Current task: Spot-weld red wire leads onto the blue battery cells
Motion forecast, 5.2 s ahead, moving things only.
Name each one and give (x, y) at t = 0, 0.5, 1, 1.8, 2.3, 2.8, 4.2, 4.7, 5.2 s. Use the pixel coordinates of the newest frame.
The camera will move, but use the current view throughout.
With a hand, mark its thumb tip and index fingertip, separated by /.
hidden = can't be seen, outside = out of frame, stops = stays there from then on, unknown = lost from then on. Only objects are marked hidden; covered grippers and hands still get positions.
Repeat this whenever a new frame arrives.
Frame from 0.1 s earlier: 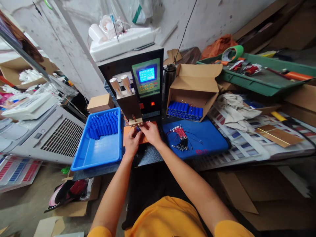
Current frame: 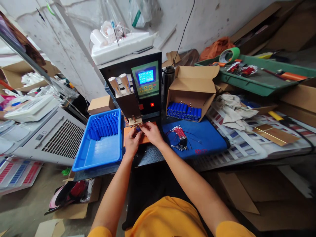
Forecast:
thin red wire lead: (140, 126) (141, 127) (142, 128) (144, 134) (140, 135) (144, 132) (140, 128) stops
left hand: (141, 131)/(141, 127) (142, 132)/(141, 128) (142, 132)/(142, 129) (145, 139)/(145, 140) (140, 139)/(140, 142) (141, 139)/(143, 133) (140, 132)/(142, 129) stops
right hand: (140, 126)/(140, 128) (141, 129)/(144, 132) (142, 129)/(145, 132) (144, 127)/(146, 131) (140, 137)/(140, 138) (144, 128)/(146, 132) (140, 124)/(142, 128) stops

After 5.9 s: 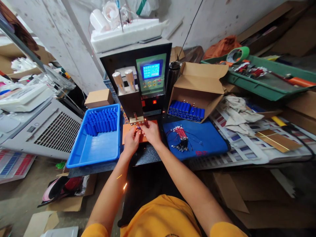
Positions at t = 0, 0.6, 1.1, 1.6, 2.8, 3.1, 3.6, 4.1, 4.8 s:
blue battery cell: (138, 128) (138, 127) (140, 130) (141, 130) (139, 127) (139, 127) (139, 127) (144, 131) hidden
left hand: (139, 130)/(142, 127) (139, 130)/(141, 128) (140, 132)/(141, 127) (140, 133)/(142, 127) (139, 130)/(140, 128) (139, 130)/(141, 129) (139, 129)/(141, 127) (142, 135)/(144, 128) (147, 137)/(146, 133)
right hand: (139, 123)/(141, 127) (138, 122)/(142, 127) (149, 126)/(147, 130) (143, 132)/(142, 129) (147, 134)/(143, 128) (147, 134)/(143, 129) (149, 135)/(146, 130) (142, 133)/(141, 130) (192, 112)/(189, 112)

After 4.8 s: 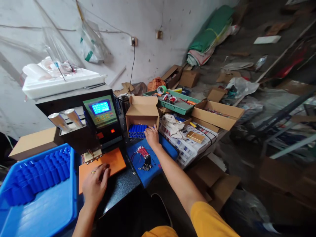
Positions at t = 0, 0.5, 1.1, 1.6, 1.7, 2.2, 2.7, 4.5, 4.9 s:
thin red wire lead: hidden hidden hidden hidden hidden (141, 152) (144, 146) (115, 175) (109, 183)
left hand: (108, 168)/(107, 164) (108, 169)/(106, 165) (108, 169)/(107, 163) (107, 170)/(107, 164) (108, 170)/(107, 164) (107, 169)/(107, 164) (107, 169)/(107, 165) (110, 178)/(114, 175) (106, 188)/(108, 185)
right hand: (144, 130)/(143, 130) (156, 142)/(153, 139) (139, 144)/(143, 147) (141, 144)/(143, 146) (142, 145)/(143, 147) (141, 152)/(144, 157) (143, 146)/(147, 149) (110, 177)/(113, 174) unknown

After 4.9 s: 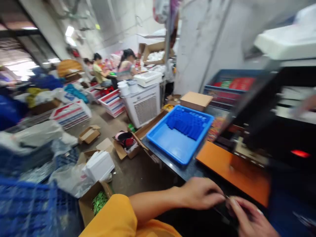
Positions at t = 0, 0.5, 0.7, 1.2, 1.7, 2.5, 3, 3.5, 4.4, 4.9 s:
blue battery cell: hidden hidden (172, 126) (177, 131) (236, 167) (235, 165) (233, 166) (233, 165) (233, 166) (238, 171)
thin red wire lead: (227, 197) (247, 204) (243, 206) (246, 207) (252, 214) (246, 167) (240, 165) (238, 164) (243, 167) (247, 176)
left hand: (222, 197)/(222, 196) (176, 133)/(176, 127) (175, 129)/(174, 121) (186, 135)/(183, 130) (247, 179)/(238, 170) (239, 174)/(241, 166) (240, 173)/(240, 166) (239, 173)/(240, 165) (240, 173)/(239, 166) (234, 170)/(231, 162)

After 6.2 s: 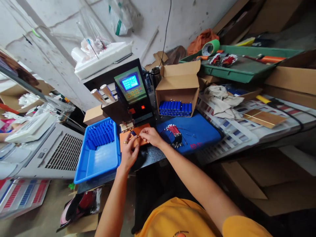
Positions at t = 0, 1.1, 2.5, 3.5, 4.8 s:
blue battery cell: (133, 133) (132, 134) (133, 134) (133, 133) (151, 129)
thin red wire lead: (138, 136) (139, 133) (134, 131) (134, 131) hidden
left hand: (138, 144)/(137, 137) (135, 136)/(135, 135) (135, 136)/(135, 133) (134, 136)/(135, 132) (140, 143)/(138, 137)
right hand: (139, 134)/(141, 136) (140, 130)/(142, 134) (133, 130)/(134, 132) unknown

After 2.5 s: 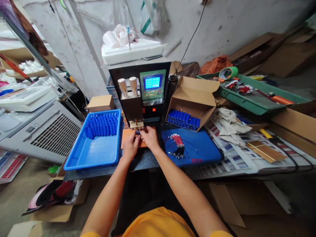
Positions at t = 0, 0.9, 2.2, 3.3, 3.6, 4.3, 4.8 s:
blue battery cell: (137, 133) (138, 132) (159, 133) (194, 122) (194, 122) hidden hidden
left hand: (139, 136)/(139, 132) (139, 135)/(140, 132) (143, 144)/(142, 137) (145, 144)/(145, 140) stops

